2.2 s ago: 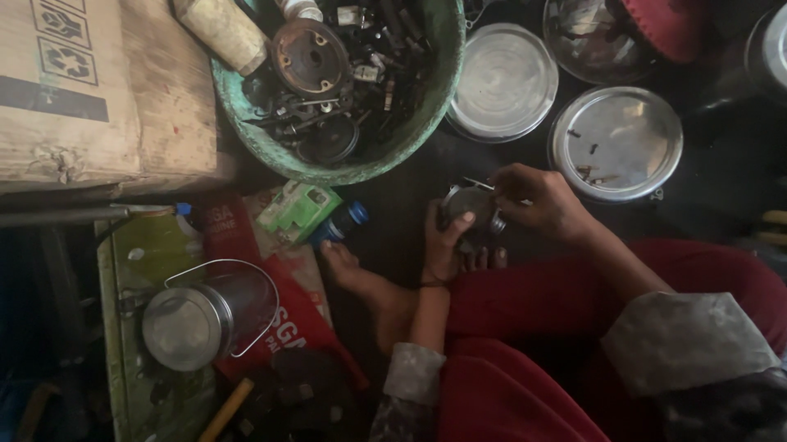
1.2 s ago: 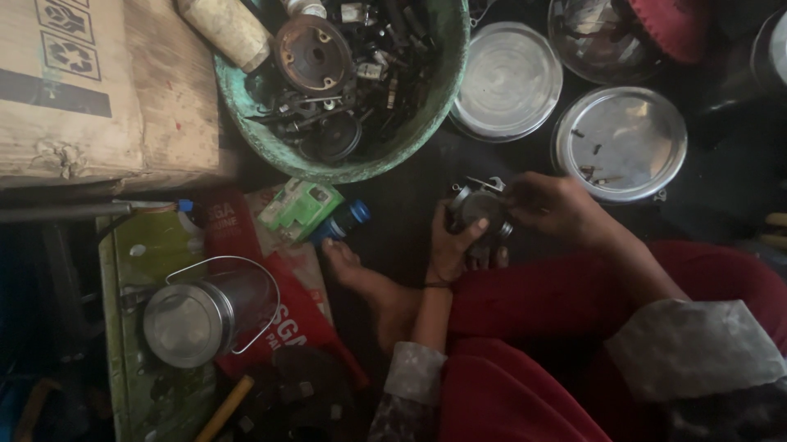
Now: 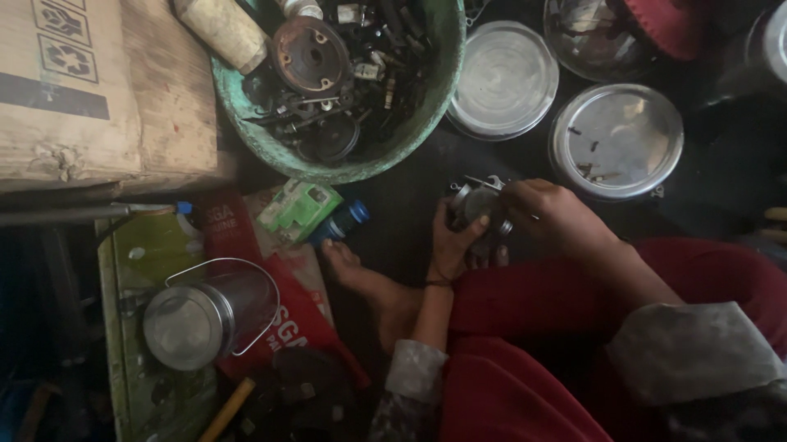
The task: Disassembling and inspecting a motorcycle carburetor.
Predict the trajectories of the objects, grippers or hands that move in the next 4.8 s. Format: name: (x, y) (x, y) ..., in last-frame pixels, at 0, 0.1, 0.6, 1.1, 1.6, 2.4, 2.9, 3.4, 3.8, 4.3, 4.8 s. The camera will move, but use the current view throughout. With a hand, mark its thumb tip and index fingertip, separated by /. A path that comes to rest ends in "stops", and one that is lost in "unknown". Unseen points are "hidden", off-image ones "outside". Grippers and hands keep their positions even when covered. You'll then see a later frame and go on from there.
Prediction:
right hand: (509, 213)/(506, 198) (510, 213)/(506, 198) (514, 216)/(503, 191) (526, 222)/(494, 194) (525, 220)/(498, 188) (520, 220)/(501, 194) (513, 214)/(506, 189) (514, 216)/(506, 188) (514, 216)/(503, 184) (611, 181)/(605, 162) (558, 217)/(557, 218)

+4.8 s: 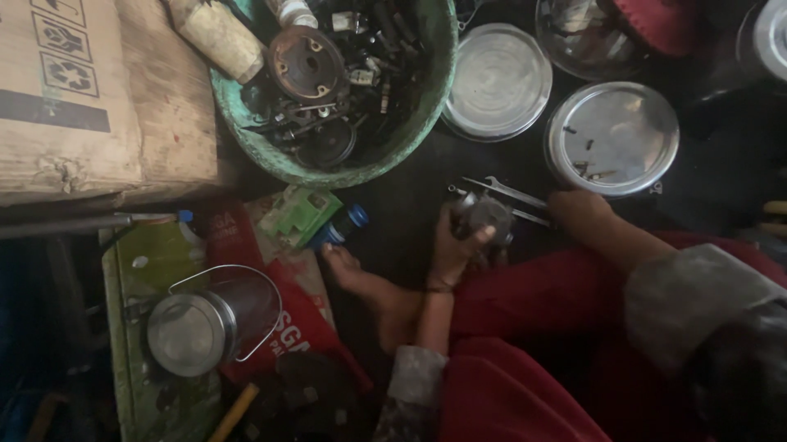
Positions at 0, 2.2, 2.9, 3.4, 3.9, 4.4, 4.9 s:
green-handled screwdriver: hidden hidden (654, 183) (654, 181) (642, 187) (629, 205) (624, 175)

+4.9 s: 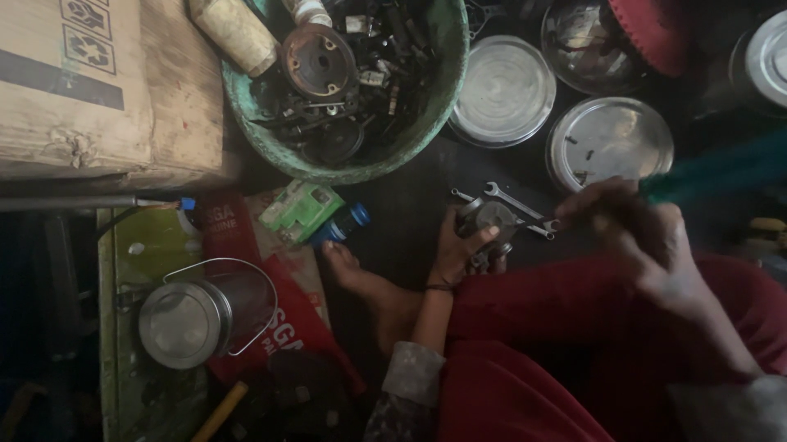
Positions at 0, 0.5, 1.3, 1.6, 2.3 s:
metal carburetor: (489, 228) (492, 230) (503, 199) (504, 181) (478, 197)
green-handled screwdriver: (646, 192) (652, 183) (685, 142) (609, 120) (553, 129)
left hand: (491, 232)/(480, 210) (495, 234)/(483, 212) (506, 206)/(491, 183) (650, 174)/(648, 143) (664, 183)/(671, 155)
right hand: (598, 221)/(580, 211) (603, 205)/(604, 190) (649, 178)/(630, 156) (649, 121)/(601, 125) (540, 170)/(546, 166)

